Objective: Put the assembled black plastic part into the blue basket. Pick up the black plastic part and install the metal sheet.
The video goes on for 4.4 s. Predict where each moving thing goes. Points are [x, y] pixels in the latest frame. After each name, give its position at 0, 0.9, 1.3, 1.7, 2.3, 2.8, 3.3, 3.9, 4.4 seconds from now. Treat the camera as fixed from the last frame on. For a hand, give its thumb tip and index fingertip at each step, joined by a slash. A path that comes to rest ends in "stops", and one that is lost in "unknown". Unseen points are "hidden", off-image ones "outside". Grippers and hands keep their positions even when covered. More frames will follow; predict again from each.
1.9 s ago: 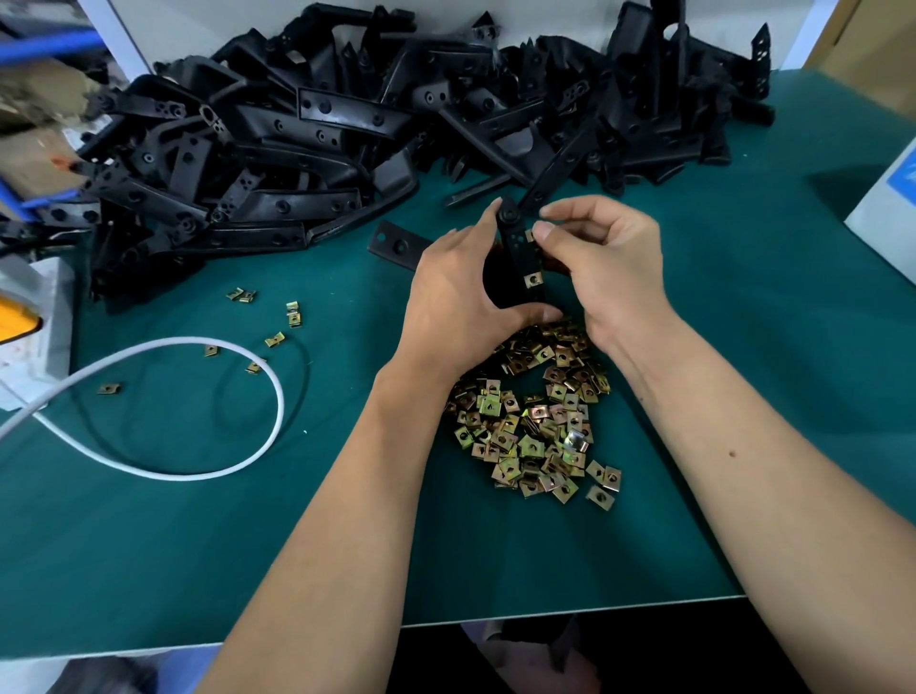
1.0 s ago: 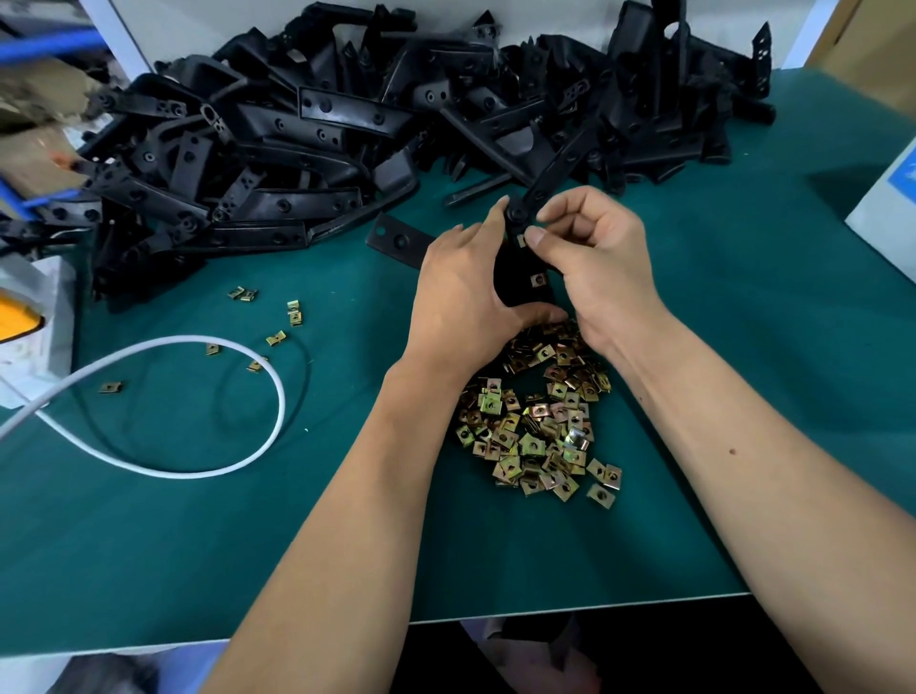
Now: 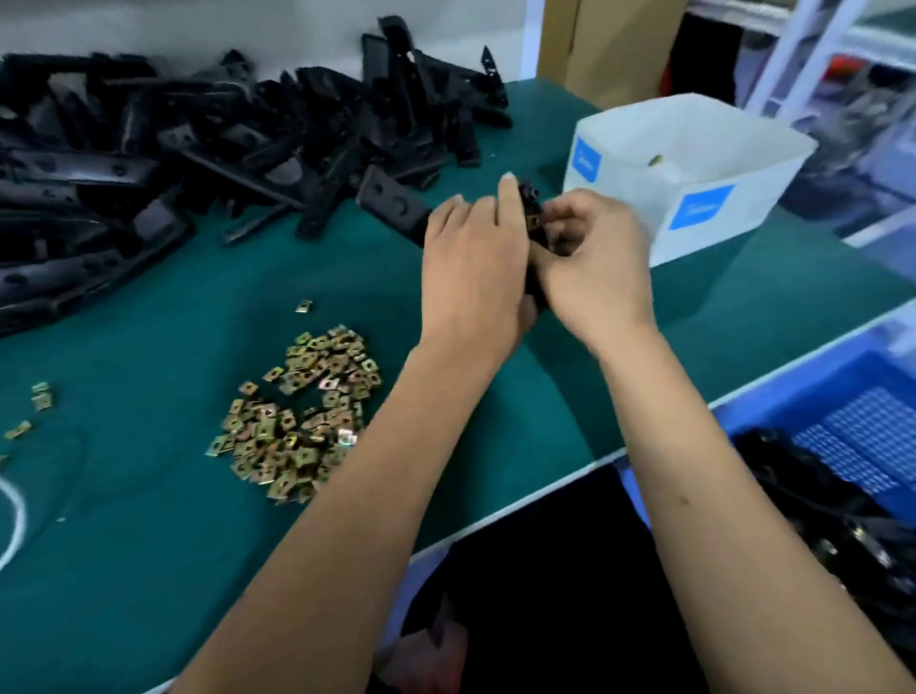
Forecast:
black plastic bracket: [415, 217] [892, 523] hidden hidden hidden hidden hidden hidden hidden
black plastic bracket: [329, 193] [329, 193] [329, 193] [329, 193] [323, 181] [270, 179] [92, 225] [151, 232] [255, 294]
brass metal clip: [534, 222] [903, 534] hidden hidden hidden hidden hidden hidden hidden
brass metal clip: [303, 306] [303, 306] [303, 306] [303, 306] [303, 306] [303, 306] [303, 306] [291, 307] [288, 277]
left hand: [506, 263]/[492, 167] [890, 501]/[911, 443] [849, 293]/[879, 238] [356, 246]/[351, 228] [209, 266]/[214, 261] [185, 244]/[219, 261] [9, 198]/[78, 201] [138, 215]/[120, 212] [297, 302]/[222, 231]
right hand: [518, 245]/[526, 229] outside [809, 322]/[792, 322] [402, 269]/[398, 245] [287, 236]/[291, 233] [252, 221]/[226, 219] [293, 271]/[272, 273] [291, 309]/[289, 300] [293, 270]/[277, 265]

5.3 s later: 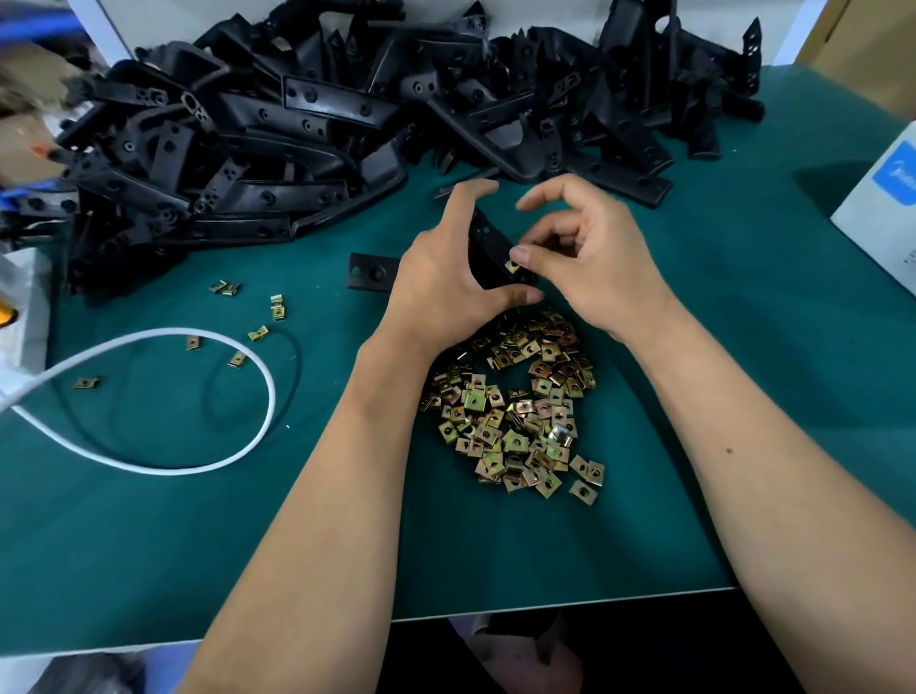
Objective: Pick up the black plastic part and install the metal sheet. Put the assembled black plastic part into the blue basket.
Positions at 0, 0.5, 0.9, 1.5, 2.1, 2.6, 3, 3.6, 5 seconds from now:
black plastic bracket: [484, 260] [441, 241] [447, 244] [497, 252] [517, 255] [523, 261] [526, 265] [534, 266] [621, 239]
brass metal clip: [512, 265] [470, 229] [476, 239] [526, 254] [547, 266] [553, 271] [557, 275] [565, 276] hidden
brass metal clip: hidden [510, 314] [505, 324] [547, 229] [532, 227] [543, 227] [551, 229] [561, 232] hidden
left hand: [540, 291]/[494, 192] [495, 247]/[430, 170] [495, 249]/[408, 173] [537, 268]/[478, 189] [554, 283]/[505, 189] [561, 287]/[515, 182] [565, 297]/[523, 172] [573, 301]/[541, 169] [570, 257]/[593, 144]
right hand: [511, 253]/[521, 212] [515, 256]/[513, 249] [501, 318]/[506, 313] [552, 229]/[547, 218] [537, 212]/[530, 232] [543, 211]/[537, 228] [551, 214]/[547, 233] [555, 216]/[556, 233] [598, 242]/[597, 253]

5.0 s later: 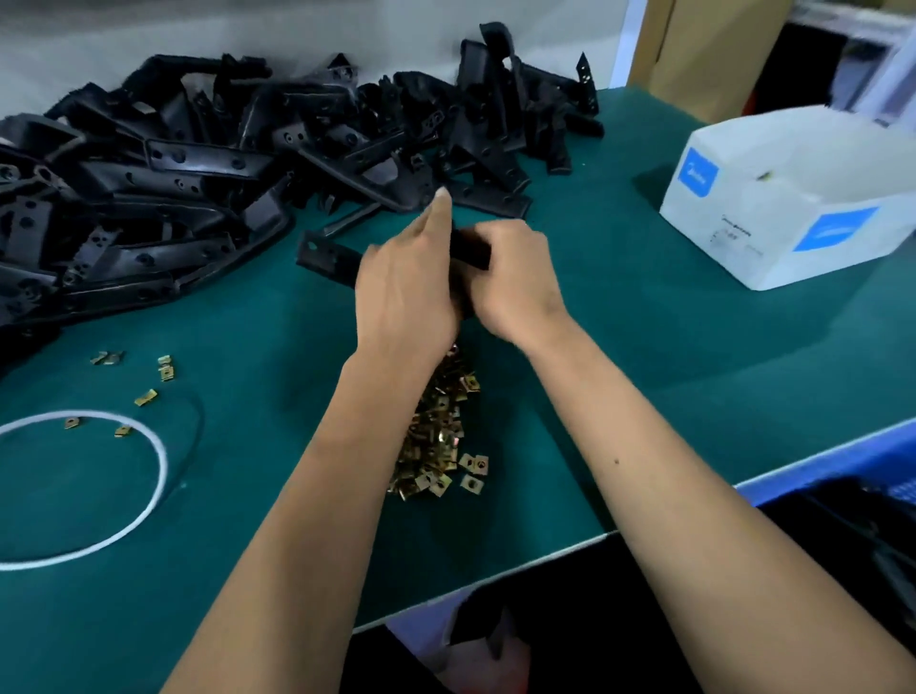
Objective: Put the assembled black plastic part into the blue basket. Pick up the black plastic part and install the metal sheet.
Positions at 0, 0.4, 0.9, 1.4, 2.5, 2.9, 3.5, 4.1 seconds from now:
black plastic bracket: [464, 258] [742, 207] outside hidden hidden hidden hidden hidden
black plastic bracket: hidden hidden hidden hidden [429, 208] [425, 216] [377, 192] [298, 270]
left hand: [435, 277]/[432, 179] [866, 272]/outside outside outside [406, 245]/[410, 241] [403, 250]/[410, 249] [347, 137]/[378, 183] [333, 255]/[314, 289]
right hand: [457, 261]/[458, 271] [899, 250]/[883, 240] outside outside [457, 236]/[463, 212] [422, 266]/[442, 254] [386, 254]/[387, 259] [370, 325]/[373, 328]

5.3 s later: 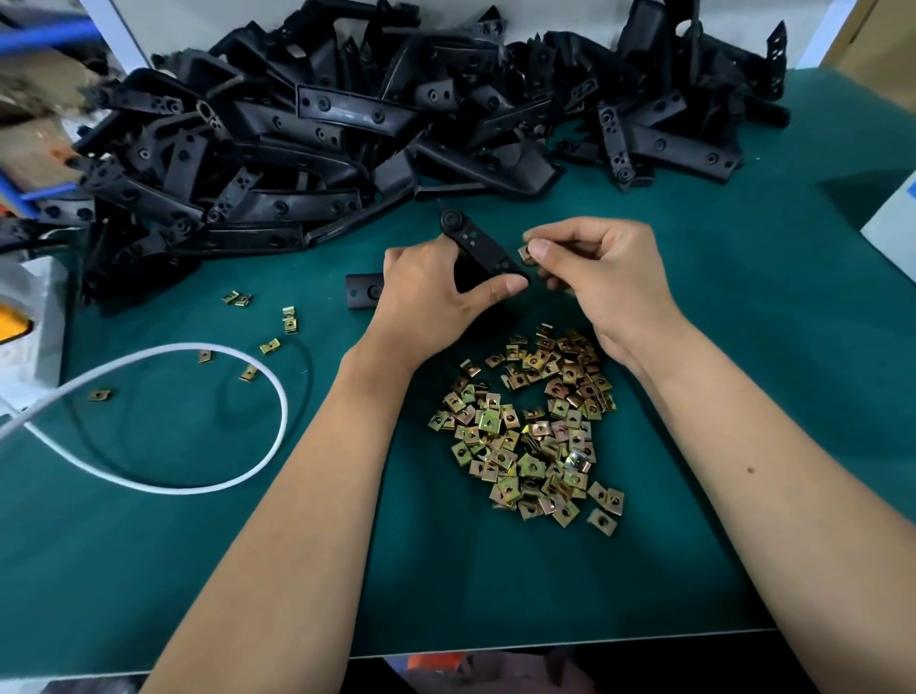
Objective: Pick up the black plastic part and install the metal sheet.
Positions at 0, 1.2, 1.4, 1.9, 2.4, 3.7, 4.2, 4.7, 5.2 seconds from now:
black plastic bracket: [472, 260] [483, 269] [470, 261] [469, 260] [486, 271] [504, 279] [508, 281] stops
brass metal clip: [527, 253] [512, 280] [502, 261] [498, 246] [512, 273] [531, 285] [536, 287] [538, 291] [538, 294]
brass metal clip: hidden hidden hidden [517, 354] [555, 245] [543, 247] [549, 239] [546, 249] [543, 252]
left hand: [515, 267]/[480, 261] [531, 287]/[489, 270] [518, 265]/[481, 268] [501, 248]/[441, 221] [532, 283]/[480, 217] [556, 305]/[501, 204] [559, 308]/[506, 207] [560, 313]/[510, 205] [562, 318]/[514, 203]
right hand: [532, 249]/[526, 237] [512, 273]/[510, 235] [527, 264]/[535, 246] [513, 355]/[514, 351] [554, 259]/[546, 239] [551, 252]/[538, 230] [561, 234]/[548, 245] [552, 239]/[544, 253] [548, 246]/[541, 260]

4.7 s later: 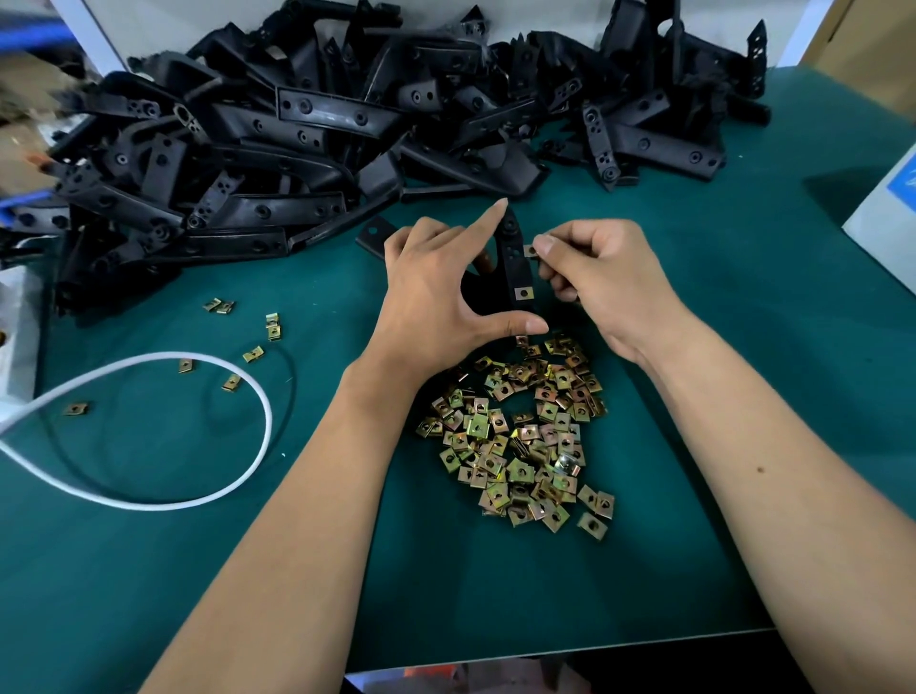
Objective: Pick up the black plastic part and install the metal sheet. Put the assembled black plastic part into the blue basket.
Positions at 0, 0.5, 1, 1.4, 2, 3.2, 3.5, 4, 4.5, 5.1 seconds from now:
black plastic bracket: [495, 286] [496, 287] [498, 288] [510, 277] [907, 256] hidden hidden hidden hidden hidden
black plastic bracket: [469, 172] [469, 172] [469, 172] [469, 172] [469, 172] [469, 172] [469, 172] [469, 172] [488, 133] [371, 236]
left hand: [546, 315]/[494, 207] [548, 320]/[498, 205] [553, 321]/[502, 205] [565, 317]/[504, 207] [848, 290]/outside outside [880, 280]/[888, 263] [408, 240]/[415, 238] [436, 243]/[436, 238] [383, 238]/[384, 225]
right hand: [537, 241]/[530, 255] [534, 247]/[527, 261] [524, 245]/[525, 266] [529, 240]/[521, 256] [897, 264]/[894, 228] outside [915, 290]/[915, 268] [499, 240]/[476, 173] [496, 168]/[504, 179] [477, 371]/[474, 357]

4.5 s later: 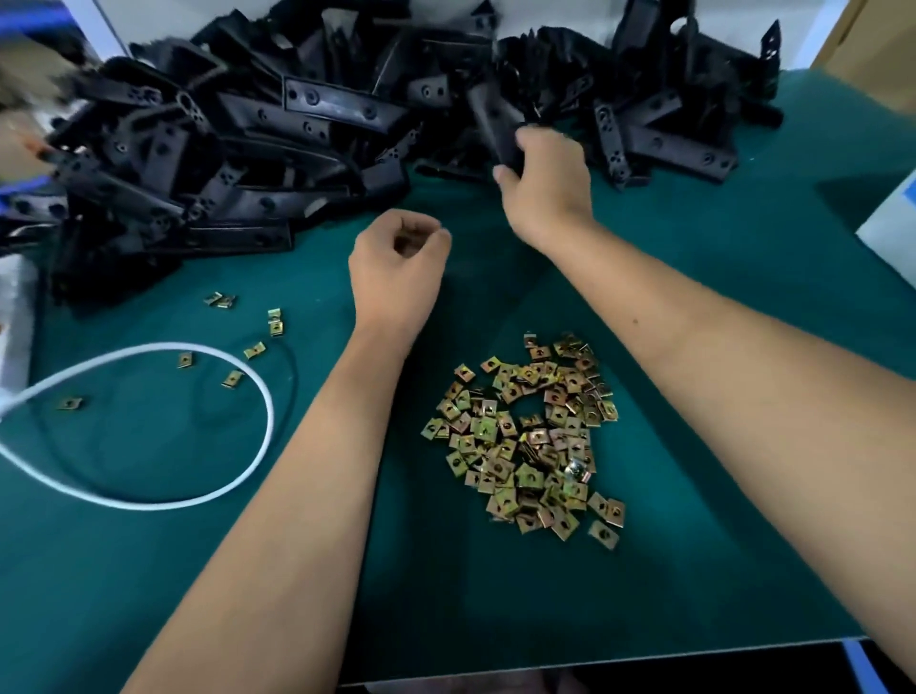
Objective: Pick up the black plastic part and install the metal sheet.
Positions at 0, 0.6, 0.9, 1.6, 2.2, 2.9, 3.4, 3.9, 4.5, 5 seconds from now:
black plastic bracket: [498, 129] [376, 231] [383, 234] [427, 244] [430, 244] [436, 244] [416, 238] [375, 240] [433, 251] [443, 252]
brass metal clip: [490, 365] [490, 365] [494, 360] [515, 253] [509, 257] [512, 258] [486, 249] [439, 263] [488, 285] [496, 295]
brass metal clip: hidden hidden hidden [493, 356] [493, 356] [493, 356] [493, 356] [498, 316] [517, 238] [509, 249]
left hand: [444, 240]/[444, 235] [389, 234]/[390, 221] [411, 221]/[401, 202] [485, 255]/[466, 229] [488, 257]/[475, 234] [493, 257]/[480, 237] [480, 251]/[456, 226] [435, 222]/[418, 226] [484, 243]/[480, 241] [498, 255]/[493, 249]
right hand: [506, 165]/[513, 177] [484, 372]/[481, 358] [478, 351]/[491, 344] [521, 253]/[520, 239] [516, 262]/[515, 252] [517, 265]/[527, 251] [504, 260]/[522, 243] [490, 305]/[489, 313] [522, 250]/[519, 234] [515, 259]/[522, 233]

